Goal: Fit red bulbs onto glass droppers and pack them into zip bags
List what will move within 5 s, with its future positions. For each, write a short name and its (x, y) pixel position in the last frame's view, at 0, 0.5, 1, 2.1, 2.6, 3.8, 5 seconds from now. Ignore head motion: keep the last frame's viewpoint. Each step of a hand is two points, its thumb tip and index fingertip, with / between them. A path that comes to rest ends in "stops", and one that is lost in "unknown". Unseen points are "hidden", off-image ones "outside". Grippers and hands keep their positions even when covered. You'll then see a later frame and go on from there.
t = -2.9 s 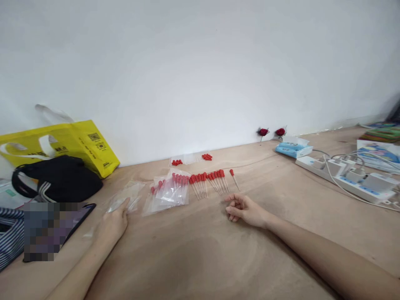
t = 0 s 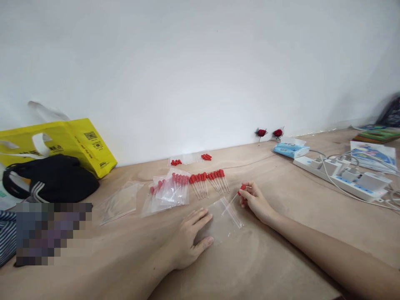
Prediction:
glass dropper with red bulb: (235, 197) (222, 212) (218, 220) stops
glass dropper with red bulb: (224, 179) (224, 179) (224, 179) (242, 188) (227, 199) (216, 217) (216, 217)
glass dropper with red bulb: hidden hidden hidden (225, 179) (225, 179) hidden (237, 190)
left hand: (210, 240)/(214, 217) (212, 233)/(216, 211) (199, 231)/(204, 222) (200, 237)/(208, 221) (201, 236)/(207, 218) (200, 237)/(208, 222) (201, 239)/(207, 216)
right hand: (238, 189)/(242, 186) (230, 210)/(231, 208) (228, 176)/(229, 178) (248, 175)/(247, 175) (237, 186)/(239, 186) unknown

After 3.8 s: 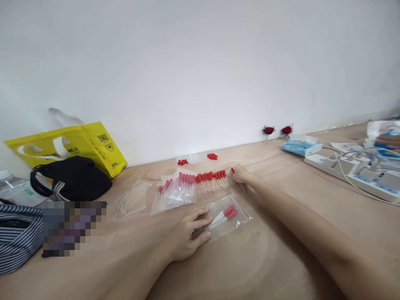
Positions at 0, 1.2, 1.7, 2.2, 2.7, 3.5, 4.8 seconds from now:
glass dropper with red bulb: hidden (244, 189) (226, 211) (223, 211) (223, 211) (223, 211) hidden
glass dropper with red bulb: (226, 179) (226, 179) (226, 179) (226, 179) (225, 180) (251, 193) (225, 213)

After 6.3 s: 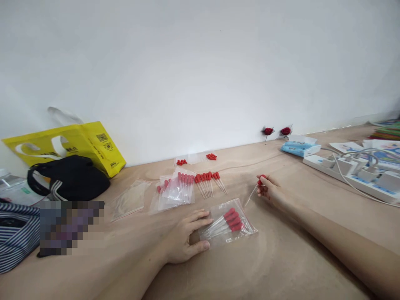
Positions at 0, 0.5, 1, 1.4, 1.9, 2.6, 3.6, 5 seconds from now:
clear zip bag: (227, 223) (227, 221) (225, 222) (223, 222) (224, 221) (224, 224) (252, 193) (241, 176)
clear zip bag: hidden hidden hidden hidden hidden hidden (128, 199) (228, 248)
glass dropper with red bulb: (254, 190) (244, 194) (233, 204) (227, 209) (223, 214) hidden hidden hidden
left hand: (208, 247)/(214, 222) (209, 247)/(214, 221) (209, 246)/(214, 218) (209, 246)/(214, 218) (208, 246)/(213, 218) (208, 245)/(215, 219) (138, 200)/(122, 198) (208, 276)/(220, 254)
right hand: (260, 178)/(259, 178) (250, 187)/(251, 189) (238, 199)/(241, 202) (234, 199)/(234, 207) (233, 203)/(237, 211) (232, 208)/(240, 210) (249, 178)/(245, 176) (235, 229)/(227, 200)

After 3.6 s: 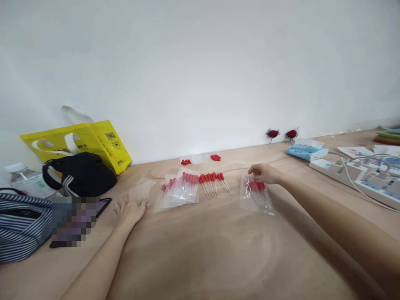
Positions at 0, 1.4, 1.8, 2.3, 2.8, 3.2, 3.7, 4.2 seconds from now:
clear zip bag: (256, 194) (247, 177) stops
clear zip bag: (134, 196) (232, 248) (238, 241) (223, 235) (220, 223) (220, 223) (220, 221) (217, 222)
glass dropper with red bulb: (224, 182) (224, 182) (224, 182) (227, 180) (236, 186) (247, 192) (240, 201) (227, 220)
left hand: (143, 197)/(128, 195) (213, 274)/(224, 253) (234, 272)/(244, 248) (225, 255)/(231, 232) (224, 242)/(229, 221) (221, 239)/(225, 217) (222, 239)/(223, 212) (221, 236)/(224, 210)
right hand: (254, 180)/(249, 177) (239, 229)/(231, 201) (242, 203)/(243, 206) (223, 183)/(225, 182) unknown

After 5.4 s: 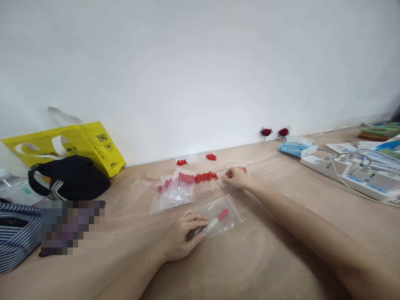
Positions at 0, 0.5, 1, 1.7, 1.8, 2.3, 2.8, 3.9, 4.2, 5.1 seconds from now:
glass dropper with red bulb: (219, 181) (222, 179) (245, 190) (221, 215) (221, 221) (218, 218) stops
glass dropper with red bulb: hidden hidden (216, 179) (216, 179) (216, 179) (225, 177) (235, 175) (223, 211) (217, 213) (216, 212)
glass dropper with red bulb: hidden hidden hidden hidden hidden hidden (212, 182) (212, 182) (212, 182) (220, 179)
left hand: (203, 235)/(212, 226) (203, 238)/(212, 222) (203, 239)/(213, 221) (203, 237)/(205, 205) (202, 238)/(206, 205) (204, 239)/(212, 222) (204, 241)/(211, 223) (203, 239)/(208, 213) (204, 238)/(209, 214) (204, 239)/(211, 218)
right hand: (224, 181)/(226, 178) (220, 178)/(220, 172) (244, 184)/(249, 178) (228, 208)/(231, 212) (228, 210)/(231, 215) unknown

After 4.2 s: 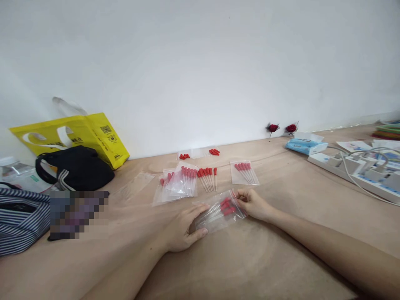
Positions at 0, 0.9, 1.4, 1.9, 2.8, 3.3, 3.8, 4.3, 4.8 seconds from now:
glass dropper with red bulb: (215, 177) (223, 174) (244, 187) (243, 193) (223, 212) hidden hidden hidden hidden
glass dropper with red bulb: hidden (212, 176) (212, 176) (212, 176) (212, 176) (212, 176) (212, 175) (250, 187) (226, 199)
right hand: (231, 202)/(229, 204) (223, 161)/(223, 165) (252, 172)/(253, 176) (249, 179)/(251, 181) (232, 209)/(240, 215) (228, 179)/(234, 183) (211, 168)/(213, 170) (260, 172)/(260, 177) (235, 191)/(237, 192)

